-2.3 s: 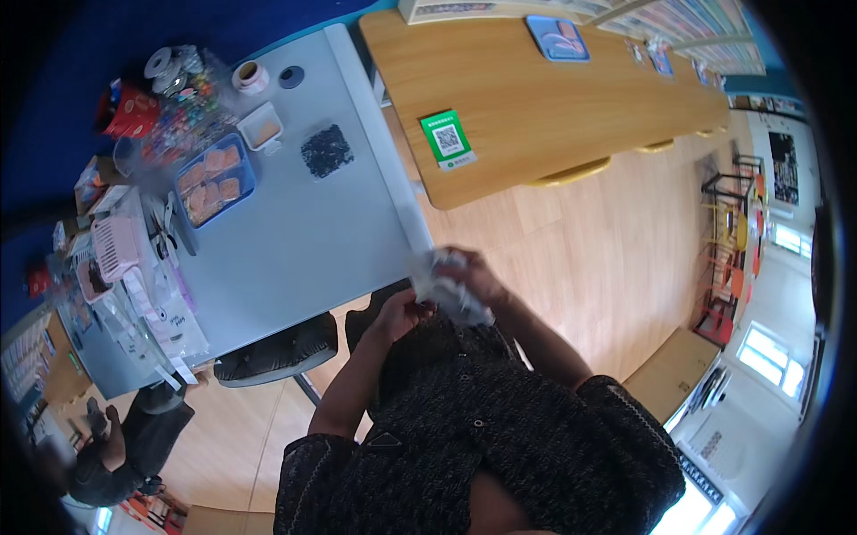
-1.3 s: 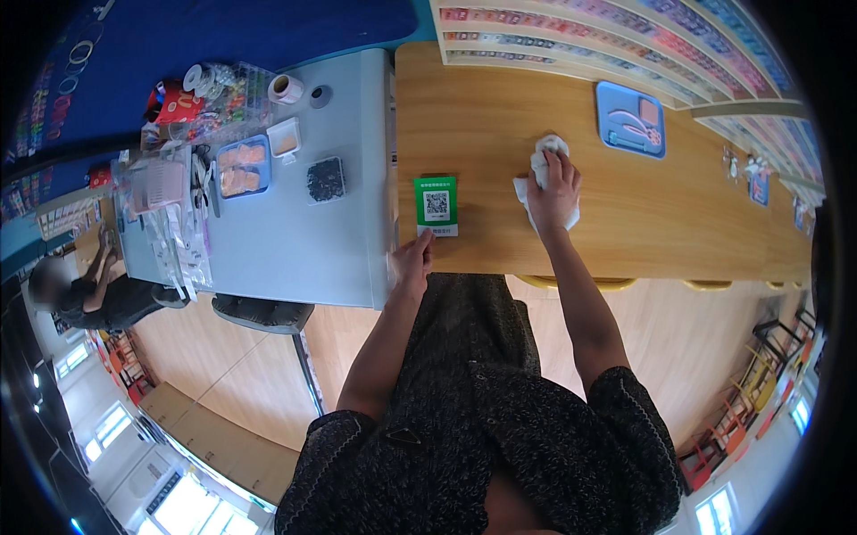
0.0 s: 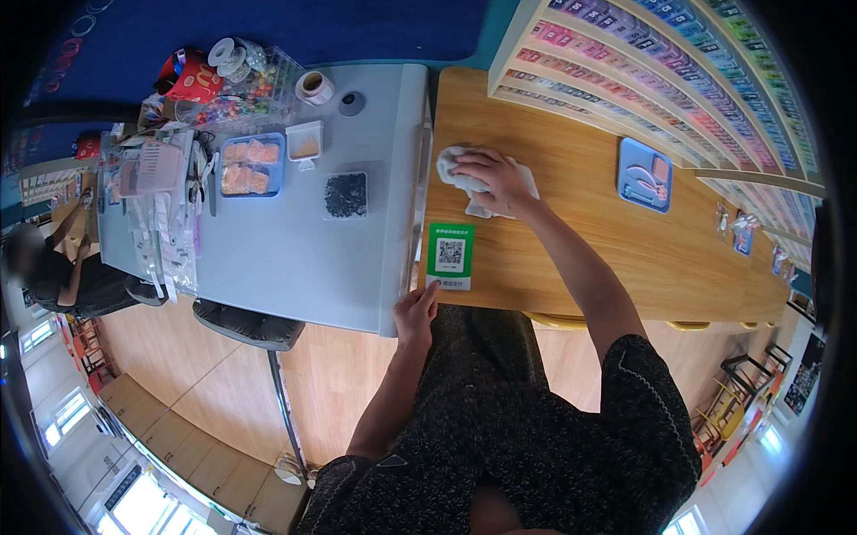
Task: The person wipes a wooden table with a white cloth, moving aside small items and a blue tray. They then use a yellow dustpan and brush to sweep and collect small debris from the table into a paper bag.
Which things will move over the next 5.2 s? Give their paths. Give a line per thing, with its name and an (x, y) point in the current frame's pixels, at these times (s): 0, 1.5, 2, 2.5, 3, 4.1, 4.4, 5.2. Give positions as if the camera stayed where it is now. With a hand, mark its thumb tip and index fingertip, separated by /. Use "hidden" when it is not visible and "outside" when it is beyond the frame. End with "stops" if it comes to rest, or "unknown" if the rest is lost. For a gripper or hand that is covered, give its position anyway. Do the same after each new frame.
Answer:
white cloth: (482, 179) (574, 282) (574, 282) (556, 273) (444, 284) (670, 288) (671, 279) (694, 221)
green QR code sign: (450, 255) (455, 109) stops
left hand: (434, 283)/(437, 291) (441, 127)/(438, 140) (443, 137)/(442, 151) (396, 286)/(405, 291) (374, 314)/(380, 317) (498, 331)/(510, 336) (541, 344)/(548, 350) (574, 304)/(576, 310)
right hand: (477, 188)/(458, 167) (527, 216)/(529, 196) (465, 129)/(451, 112) (544, 296)/(558, 266) (430, 305)/(417, 283) (649, 278)/(664, 264) (642, 265)/(665, 254) (670, 211)/(681, 197)

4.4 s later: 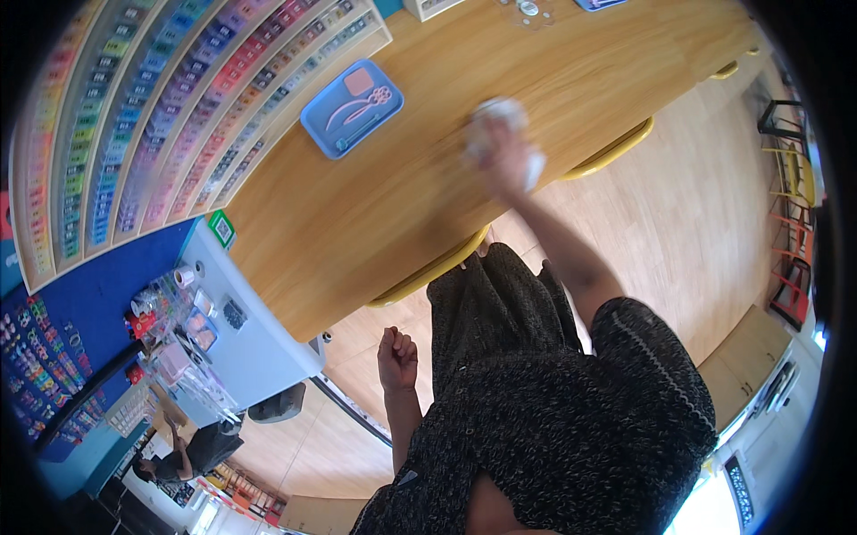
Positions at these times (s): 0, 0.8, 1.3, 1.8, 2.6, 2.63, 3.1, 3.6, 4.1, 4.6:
white cloth: (502, 140) (478, 54) (462, 189) (675, 65) (553, 34) (555, 34) (558, 31) (560, 34) (575, 42) (549, 32)
clear paw-print stand: (530, 9) (530, 9) (530, 9) (530, 9) outside stops
left hand: (382, 328)/(394, 328) (393, 272)/(398, 276) (414, 222)/(422, 238) (487, 108)/(500, 107) outside stops
right hand: (478, 152)/(486, 118) (462, 69)/(456, 45) (448, 224)/(429, 198) (657, 64)/(663, 49) (517, 59)/(510, 34) (521, 61)/(513, 35) (523, 56)/(521, 29) (525, 58)/(520, 31) (544, 71)/(541, 42) (518, 60)/(507, 37)

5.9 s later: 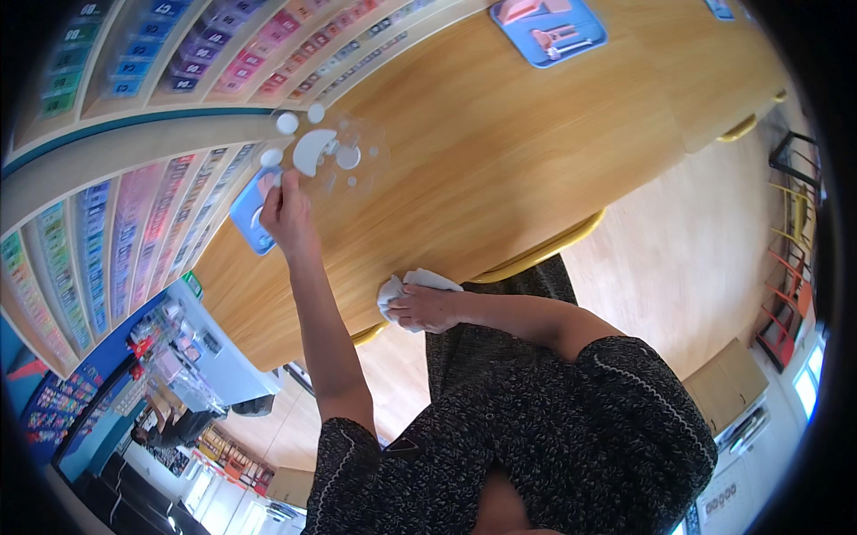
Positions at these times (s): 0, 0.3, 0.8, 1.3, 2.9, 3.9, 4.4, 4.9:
white cloth: (415, 294) (584, 209) (674, 155) (678, 28) hidden hidden (745, 70) hidden
clear paw-print stand: (316, 148) (396, 82) (416, 75) stops
left hand: (287, 176)/(297, 175) (359, 98)/(367, 106) (367, 97)/(371, 106) (503, 232)/(517, 235) (684, 45)/(688, 52) outside (690, 6)/(686, 14) outside/(670, 4)
right hand: (413, 325)/(402, 321) (553, 223)/(554, 197) (627, 150)/(639, 132) (596, 44)/(589, 16) (739, 73)/(744, 61) (743, 77)/(749, 69) (709, 90)/(705, 65) unknown

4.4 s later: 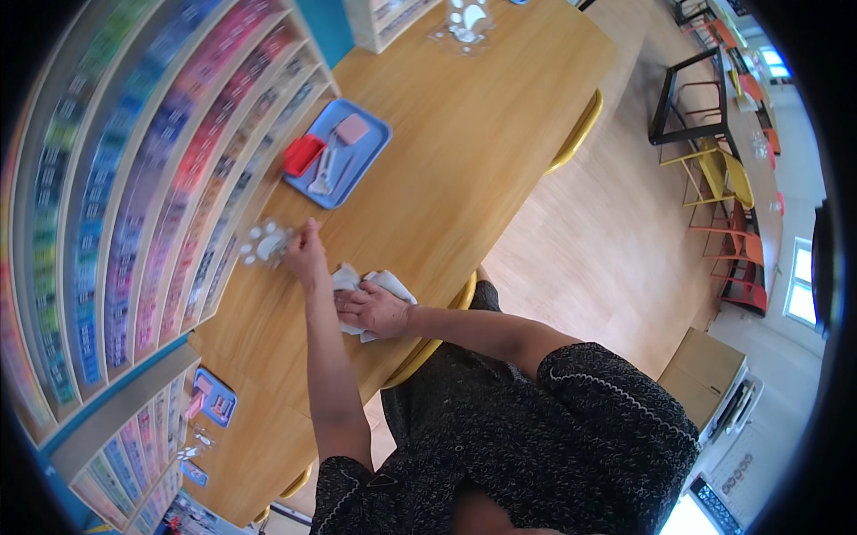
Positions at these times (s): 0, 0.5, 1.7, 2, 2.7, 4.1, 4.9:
white cloth: (371, 300) (563, 90) (373, 137) (370, 95) (488, 93) (544, 80) (544, 80)
blue tray with tools: (337, 154) (333, 156) (352, 248) (358, 212) (345, 170) (339, 162) (339, 162)
red plastic scoop: (301, 154) (301, 154) (301, 154) (301, 154) (301, 154) (292, 311) (312, 336)
left hand: (310, 217)/(319, 226) (306, 206)/(307, 218) (341, 305)/(349, 316) (345, 269)/(352, 281) (318, 226)/(323, 246) (338, 357)/(348, 357) (332, 343)/(331, 340)
right hand: (367, 328)/(341, 313) (546, 85)/(556, 69) (367, 162)/(349, 140) (355, 113)/(344, 93) (471, 114)/(466, 87) (291, 296)/(284, 289) (318, 320)/(312, 318)

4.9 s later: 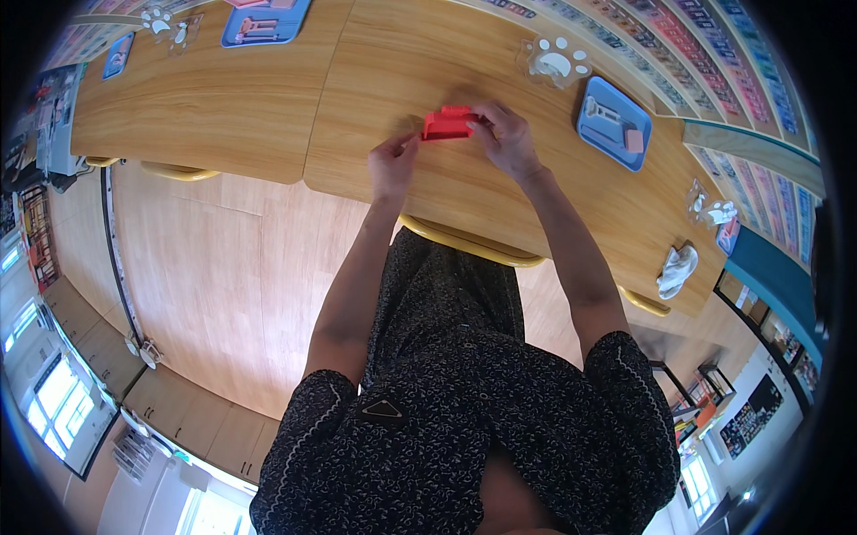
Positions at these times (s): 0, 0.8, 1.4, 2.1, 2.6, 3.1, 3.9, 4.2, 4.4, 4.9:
white cloth: (676, 269) (676, 269) (676, 269) (676, 269) (676, 269) (676, 269) (676, 269) (678, 260) (676, 259) (693, 293)
red plastic scoop: (451, 119) (448, 127) (449, 135) (452, 134) (586, 118) (610, 87) (621, 86) stops
left hand: (416, 138)/(414, 136) (418, 141)/(418, 135) (418, 150)/(416, 139) (423, 153)/(420, 139) (510, 142)/(508, 127) (484, 188)/(481, 176) (496, 186)/(494, 180) (561, 183)/(557, 188) (627, 196)/(624, 198) (687, 187)/(684, 188)
right hand: (471, 122)/(473, 115) (469, 130)/(468, 119) (472, 133)/(459, 119) (468, 139)/(458, 122) (574, 131)/(582, 119) (602, 100)/(607, 85) (643, 233)/(657, 229) (662, 254)/(682, 255) (662, 243)/(678, 239) (686, 278)/(695, 281)

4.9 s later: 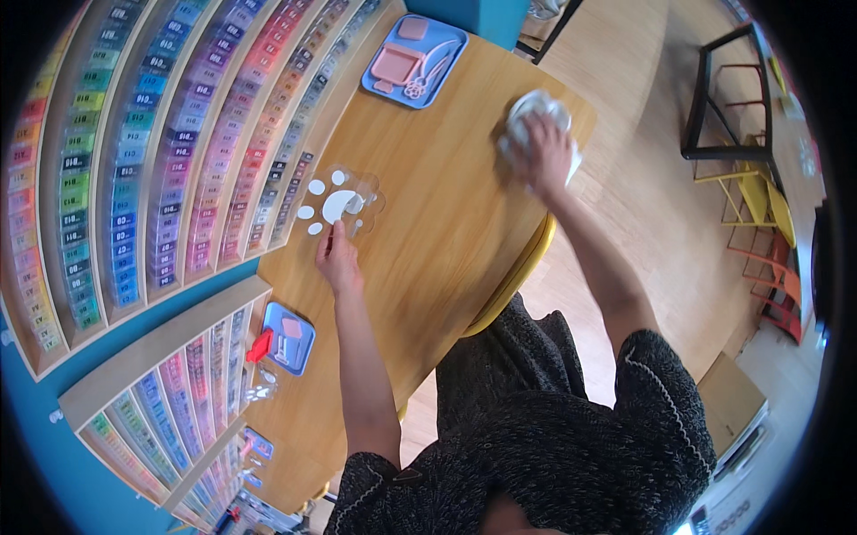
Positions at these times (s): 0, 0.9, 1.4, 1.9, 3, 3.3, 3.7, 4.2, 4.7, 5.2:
white cloth: (538, 136) (316, 269) (316, 278) (503, 169) (579, 126) (495, 119) (492, 277) (610, 160) (642, 179) (637, 163)
clear paw-print stand: (339, 206) (353, 387) (360, 407) (295, 288) (317, 193) stops
left hand: (336, 223)/(340, 224) (378, 399)/(374, 395) (384, 414)/(385, 411) (313, 294)/(318, 297) (320, 213)/(325, 227) (350, 274)/(362, 284) (429, 221)/(440, 220) (510, 104)/(516, 87) (513, 35)/(497, 62) (527, 61)/(516, 53)
right hand: (513, 144)/(523, 118) (318, 295)/(302, 277) (327, 297)/(298, 286) (494, 187)/(485, 156) (559, 123)/(570, 102) (469, 131)/(473, 104) (477, 292)/(459, 277) (593, 175)/(596, 148) (636, 183)/(641, 172) (641, 152)/(628, 151)

